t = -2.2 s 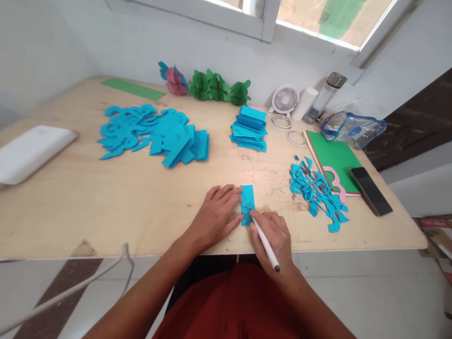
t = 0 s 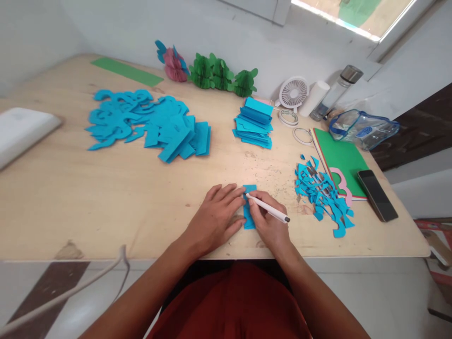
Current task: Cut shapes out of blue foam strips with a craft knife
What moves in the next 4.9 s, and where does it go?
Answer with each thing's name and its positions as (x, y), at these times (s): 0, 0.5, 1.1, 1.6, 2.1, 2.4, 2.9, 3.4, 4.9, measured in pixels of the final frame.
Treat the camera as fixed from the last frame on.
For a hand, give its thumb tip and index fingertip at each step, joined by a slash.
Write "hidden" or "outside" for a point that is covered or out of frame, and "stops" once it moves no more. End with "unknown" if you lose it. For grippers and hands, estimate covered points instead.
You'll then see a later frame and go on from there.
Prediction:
white pen with black tip: (268, 208) (269, 211) (271, 214) (272, 214) (271, 216) (271, 216) (272, 215) (273, 216) (280, 200)
left hand: (241, 217)/(248, 201) (240, 217)/(248, 204) (241, 217)/(247, 204) (240, 217)/(248, 205) (241, 217)/(248, 205) (241, 217)/(248, 205) (241, 217)/(248, 205) (240, 217)/(247, 206) (242, 217)/(246, 210)
right hand: (253, 201)/(245, 199) (255, 202)/(247, 201) (257, 205)/(250, 205) (257, 206)/(250, 204) (256, 206)/(250, 206) (257, 206)/(250, 206) (257, 206)/(250, 207) (256, 207)/(250, 207) (260, 199)/(257, 200)

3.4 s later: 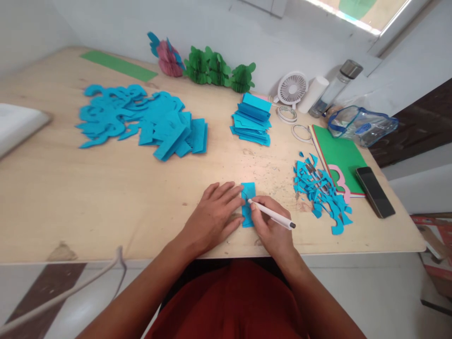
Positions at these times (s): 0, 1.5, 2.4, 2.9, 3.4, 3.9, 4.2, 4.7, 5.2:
white pen with black tip: (271, 214) (278, 198) (270, 202) (279, 202) (280, 220) (274, 221) stops
right hand: (254, 205)/(248, 206) (258, 197)/(255, 198) (254, 200)/(249, 201) (260, 200)/(256, 201) (260, 214)/(254, 214) (255, 213)/(247, 213) stops

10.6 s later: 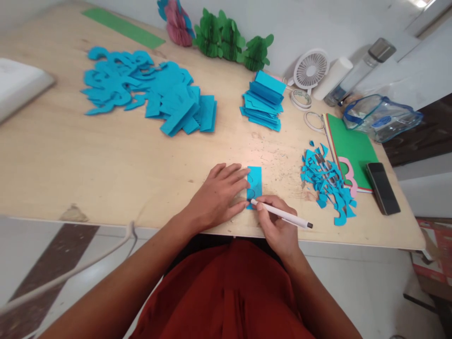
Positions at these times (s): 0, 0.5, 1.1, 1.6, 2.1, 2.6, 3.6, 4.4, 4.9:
white pen with black tip: (281, 214) (289, 210) (286, 215) (270, 213) (267, 210) (273, 211) (309, 222) (307, 224) (304, 227)
folded blue strip: (255, 187) (256, 188) (260, 193) (259, 197) (261, 203) (267, 219) (266, 202) (212, 157) (206, 137)
blue scalloped template: (251, 192) (253, 192) (255, 194) (254, 192) (256, 193) (262, 199) (293, 206) (286, 207) (283, 207)
left hand: (245, 200)/(249, 192) (245, 201)/(249, 190) (247, 201)/(253, 188) (244, 191)/(248, 185) (245, 189)/(249, 186) (253, 197)/(249, 197) (253, 177)/(250, 171) (202, 128)/(198, 127) unknown
right hand: (260, 206)/(255, 205) (265, 201)/(260, 201) (274, 201)/(267, 191) (264, 204)/(261, 190) (262, 205)/(261, 189) (264, 205)/(265, 193) (295, 209)/(296, 197) (292, 208)/(294, 197) (288, 206)/(289, 197)

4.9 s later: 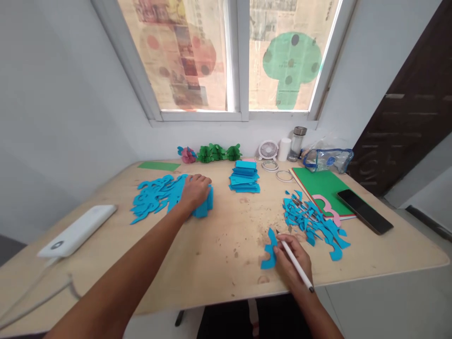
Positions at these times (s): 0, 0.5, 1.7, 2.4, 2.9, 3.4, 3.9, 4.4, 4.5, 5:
white pen with black tip: (297, 265) (293, 266) (294, 266) (292, 265) (291, 265) (291, 266) (291, 264) (274, 229) (274, 240) (268, 271)
folded blue strip: (205, 213) (201, 203) stops
blue scalloped template: (271, 250) (268, 252) (259, 228) stops
blue rectangular sheet: hidden hidden (245, 201) (245, 203) (246, 203) (246, 205) (237, 221) (232, 233) (234, 235) (242, 250)
right hand: (276, 248)/(276, 240) (272, 249)/(272, 243) (272, 248)/(272, 242) (271, 250)/(272, 242) (272, 250)/(272, 241) (272, 250)/(271, 242) (271, 249)/(271, 241) (267, 223)/(265, 215) (265, 230)/(263, 221) (253, 250)/(249, 252)

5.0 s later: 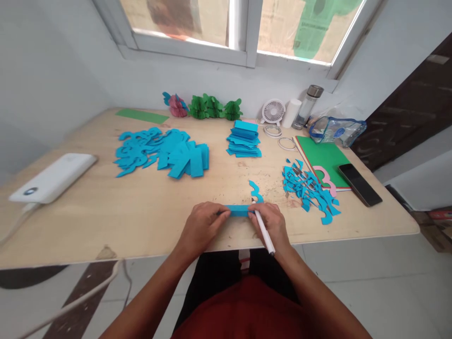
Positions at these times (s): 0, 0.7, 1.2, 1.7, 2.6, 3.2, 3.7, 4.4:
white pen with black tip: (264, 231) (266, 238) (259, 234) (257, 230) (254, 227) stops
blue rectangular sheet: (239, 211) (235, 218) (235, 218) stops
left hand: (227, 213)/(228, 216) (226, 222)/(226, 227) (222, 221)/(226, 213) (239, 246)/(241, 227) stops
right hand: (251, 212)/(246, 213) (253, 222)/(248, 217) (251, 216)/(246, 214) (250, 213)/(245, 212) stops

